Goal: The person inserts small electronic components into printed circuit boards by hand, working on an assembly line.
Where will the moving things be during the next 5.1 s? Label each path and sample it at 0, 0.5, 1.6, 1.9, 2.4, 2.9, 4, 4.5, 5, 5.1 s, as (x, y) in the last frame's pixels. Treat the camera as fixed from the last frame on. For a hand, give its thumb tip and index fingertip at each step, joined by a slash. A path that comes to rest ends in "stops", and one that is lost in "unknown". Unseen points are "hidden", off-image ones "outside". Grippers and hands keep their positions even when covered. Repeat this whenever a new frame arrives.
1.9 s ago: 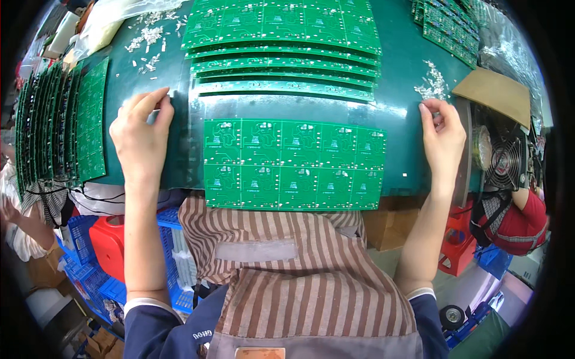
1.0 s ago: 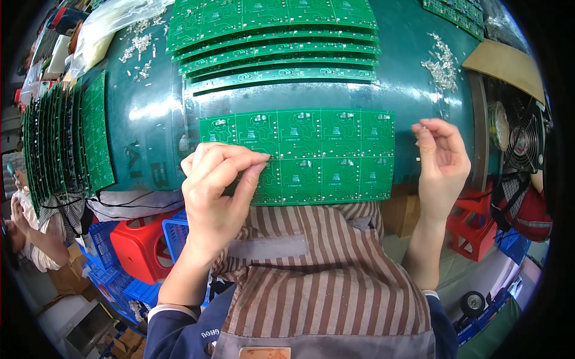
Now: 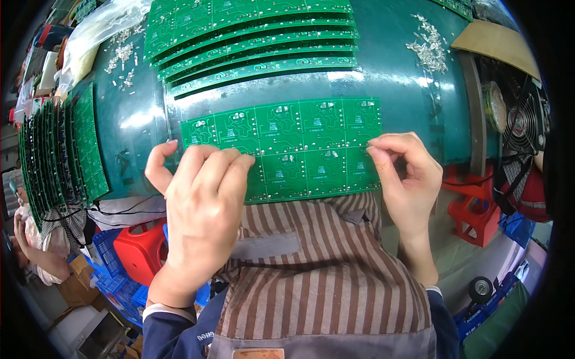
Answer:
left hand: (237, 172)/(244, 164) (235, 175)/(245, 165) (131, 97)/(128, 95) (138, 110)/(135, 107) (144, 110)/(143, 99) (167, 154)/(166, 143) (207, 170)/(205, 169) (209, 175)/(209, 169) (206, 175)/(208, 168) (204, 175)/(208, 170)
right hand: (373, 148)/(376, 143) (378, 147)/(379, 144) (382, 148)/(380, 144) (382, 149)/(380, 144) (383, 149)/(381, 145) (383, 150)/(381, 146) (384, 151)/(381, 143) (369, 158)/(378, 131) (316, 195)/(294, 114) (316, 195)/(292, 111)

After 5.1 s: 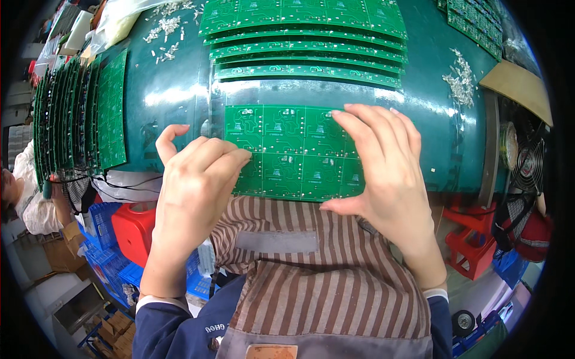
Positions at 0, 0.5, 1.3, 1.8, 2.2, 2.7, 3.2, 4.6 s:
green circuit board panel: (322, 154) (322, 155) (307, 155) outside outside stops
green circuit board panel: (111, 111) (111, 111) (111, 111) (117, 96) (116, 103) (286, 147) (325, 139) (312, 140)
left hand: (236, 163)/(243, 158) (237, 162)/(240, 159) (221, 158)/(220, 140) (132, 119)/(107, 120) (131, 134)/(92, 127) (233, 215)/(197, 125) (269, 196)/(294, 134) (170, 65)/(164, 63)
right hand: (341, 201)/(340, 117) (339, 204)/(340, 115) (345, 207)/(338, 120) (334, 22)/outside (315, 18)/outside outside (451, 52)/(455, 53) (341, 106)/(341, 101)

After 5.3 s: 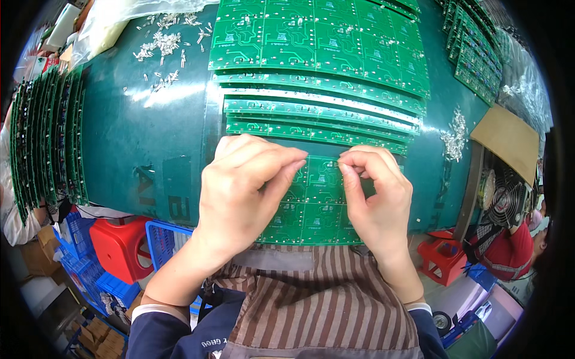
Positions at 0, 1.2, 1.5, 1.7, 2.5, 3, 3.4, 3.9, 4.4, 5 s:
left hand: (289, 163)/(296, 155) (284, 157)/(284, 156) (279, 158)/(276, 157) (275, 158)/(271, 158) (280, 159)/(284, 157) (279, 166)/(287, 158) (168, 79)/(163, 73) (177, 58)/(172, 56) (193, 68)/(204, 45) (178, 75)/(179, 66)
right hand: (345, 167)/(347, 162) (442, 142)/(445, 141) (436, 151)/(439, 150) (407, 175)/(412, 173) (376, 178)/(380, 175) (373, 171)/(372, 167) (377, 173)/(377, 170) (374, 165)/(373, 159) (380, 171)/(380, 168) (374, 167)/(374, 164)

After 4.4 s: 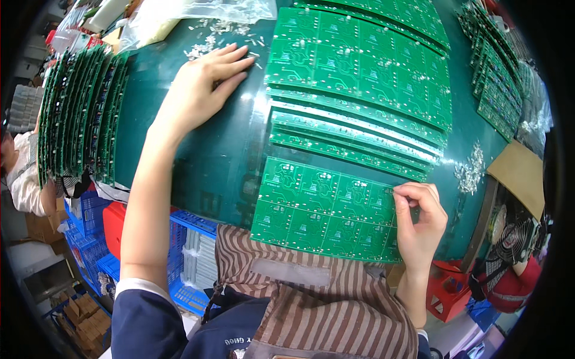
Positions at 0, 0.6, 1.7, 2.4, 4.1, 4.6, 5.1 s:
left hand: (235, 75)/(247, 55) (221, 80)/(223, 72) (212, 106)/(209, 96) (276, 173)/(282, 170) (273, 164)/(276, 160) (272, 167)/(281, 163) (268, 167)/(278, 160)
right hand: (398, 194)/(398, 191) (392, 190)/(393, 186) (392, 192)/(394, 187) (453, 172)/(456, 168) (444, 186)/(447, 185) (440, 195)/(441, 190) (414, 189)/(416, 188)

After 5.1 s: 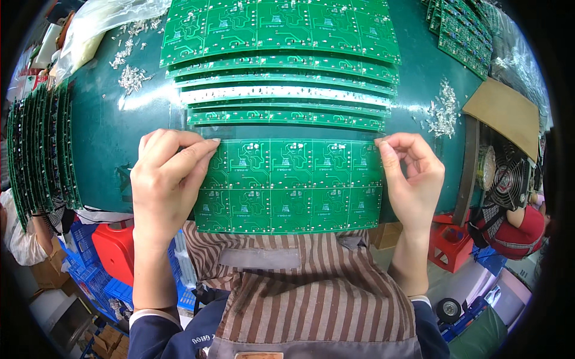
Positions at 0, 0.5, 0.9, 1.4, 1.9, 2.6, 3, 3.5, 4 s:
left hand: (205, 152)/(211, 143) (140, 86)/(136, 77) (140, 73)/(134, 70) (140, 77)/(135, 68) (133, 105)/(132, 94) (246, 177)/(247, 170) (275, 192)/(281, 187) (280, 188)/(280, 189) (281, 188)/(277, 185)
right hand: (380, 144)/(383, 143) (383, 145)/(387, 142) (382, 145)/(385, 144) (381, 143)/(384, 143) (378, 143)/(385, 146) (415, 120)/(421, 113) (413, 137)/(416, 135) (389, 167)/(394, 162) (373, 176)/(379, 172)

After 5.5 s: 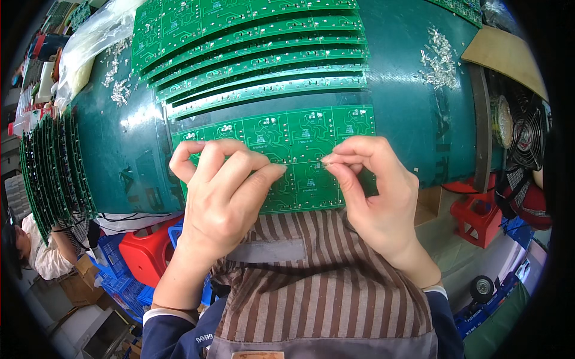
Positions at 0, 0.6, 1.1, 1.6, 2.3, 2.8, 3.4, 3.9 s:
left hand: (266, 184)/(274, 170) (265, 185)/(279, 170) (183, 143)/(178, 131) (132, 127)/(129, 131) (138, 142)/(136, 129) (232, 177)/(235, 170) (232, 178)/(234, 174) (231, 183)/(237, 174)
right hand: (334, 166)/(339, 151) (339, 168)/(341, 154) (351, 176)/(342, 161) (347, 171)/(337, 156) (390, 124)/(393, 113) (420, 96)/(422, 98) (376, 159)/(382, 148) (377, 161)/(385, 152)

